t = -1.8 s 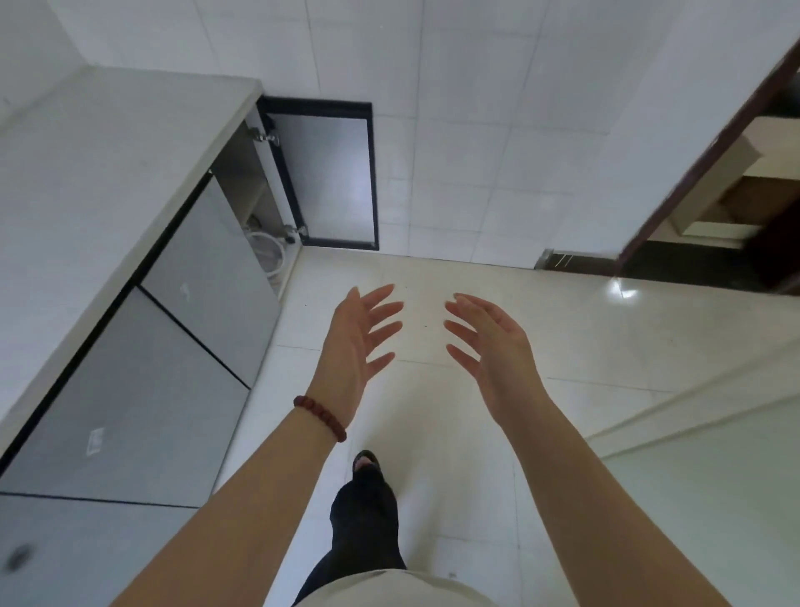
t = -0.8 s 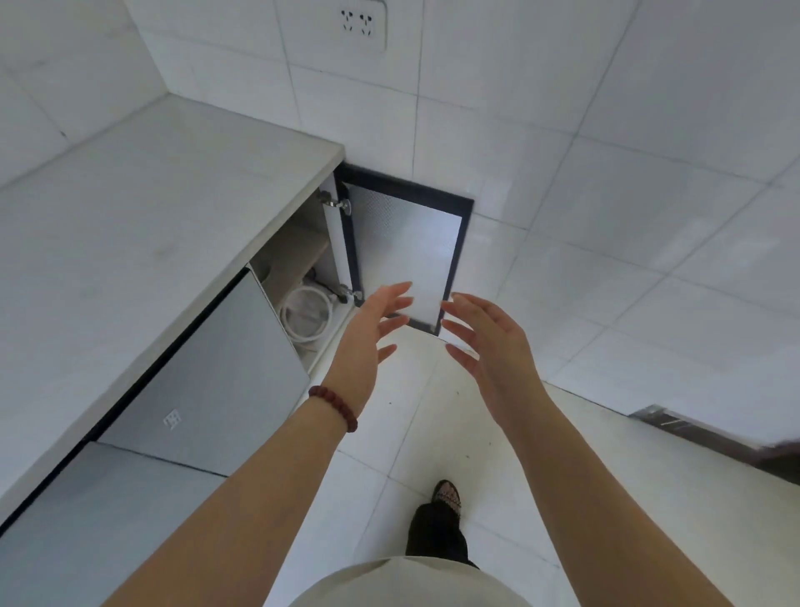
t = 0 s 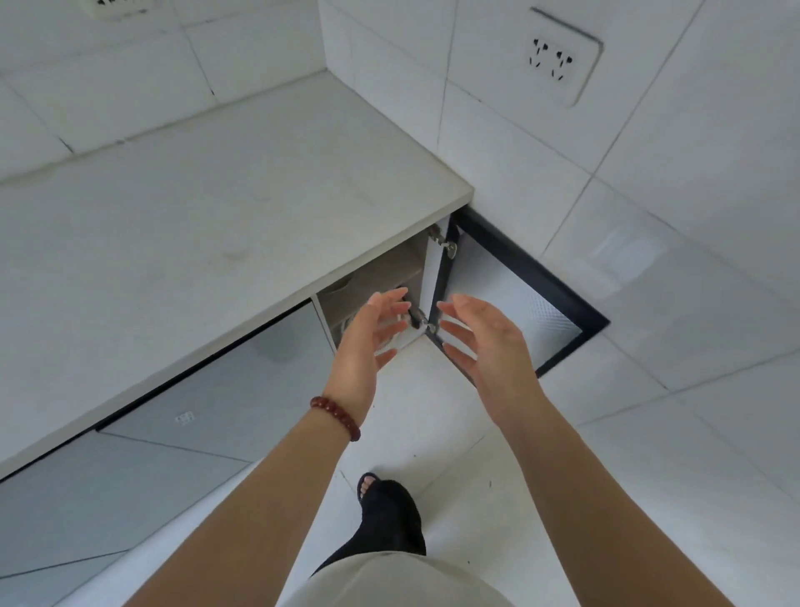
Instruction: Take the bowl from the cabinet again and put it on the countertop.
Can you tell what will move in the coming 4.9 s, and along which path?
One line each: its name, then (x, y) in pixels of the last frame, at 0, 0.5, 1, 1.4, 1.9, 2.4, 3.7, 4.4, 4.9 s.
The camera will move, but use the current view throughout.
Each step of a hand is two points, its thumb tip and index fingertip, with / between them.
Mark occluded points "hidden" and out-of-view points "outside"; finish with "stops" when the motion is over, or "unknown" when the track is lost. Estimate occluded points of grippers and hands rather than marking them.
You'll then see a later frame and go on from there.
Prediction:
left hand: (378, 294)/(414, 292) (352, 211)/(386, 213) (366, 222)/(385, 214) (367, 259)/(379, 251) (350, 300)/(359, 289) (347, 301)/(357, 291) (375, 295)/(358, 282) (378, 297)/(362, 284) (393, 307)/(377, 292)
right hand: (453, 300)/(447, 298) (425, 210)/(415, 220) (420, 196)/(407, 214) (404, 245)/(391, 256) (383, 285)/(372, 290) (382, 283)/(371, 288) (409, 286)/(395, 290) stops

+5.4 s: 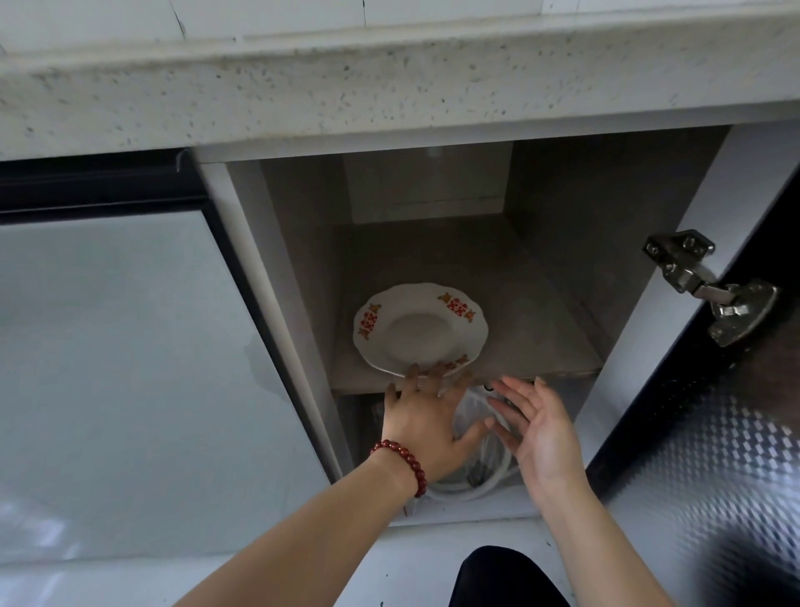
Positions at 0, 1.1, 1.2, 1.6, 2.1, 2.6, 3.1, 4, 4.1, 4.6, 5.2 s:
white scalloped bowl with red pattern: (420, 330) (427, 345) (427, 345) (443, 350) (455, 358) (457, 364) (466, 371) hidden hidden hidden hidden
left hand: (488, 418)/(469, 367) (342, 354)/(368, 343) (333, 353)/(370, 344) (345, 368)/(393, 364) (342, 355)/(386, 357) (352, 322)/(382, 333) (349, 314)/(384, 333) unknown
right hand: (533, 379)/(497, 375) (522, 366)/(501, 356) (518, 364)/(500, 354) (545, 357)/(524, 349) (551, 360)/(534, 351) (555, 351)/(533, 346) (563, 354)/(540, 350) unknown

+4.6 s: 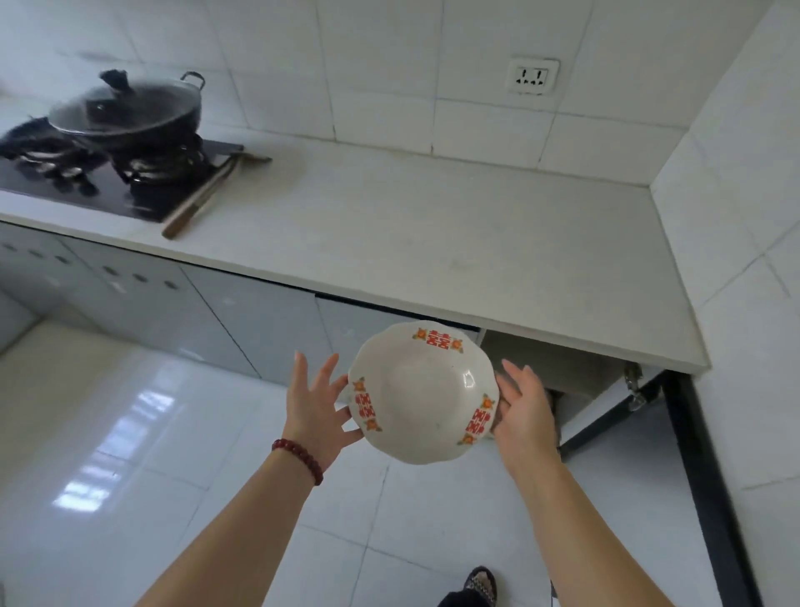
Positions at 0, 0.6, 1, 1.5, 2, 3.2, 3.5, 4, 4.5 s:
white scalloped bowl with red pattern: (422, 392) (94, 431) outside outside outside outside outside outside outside
left hand: (303, 352)/(340, 354) outside outside outside outside outside outside outside outside
right hand: (520, 367)/(499, 359) (202, 352)/(194, 353) (13, 305)/(10, 309) outside outside outside outside outside outside

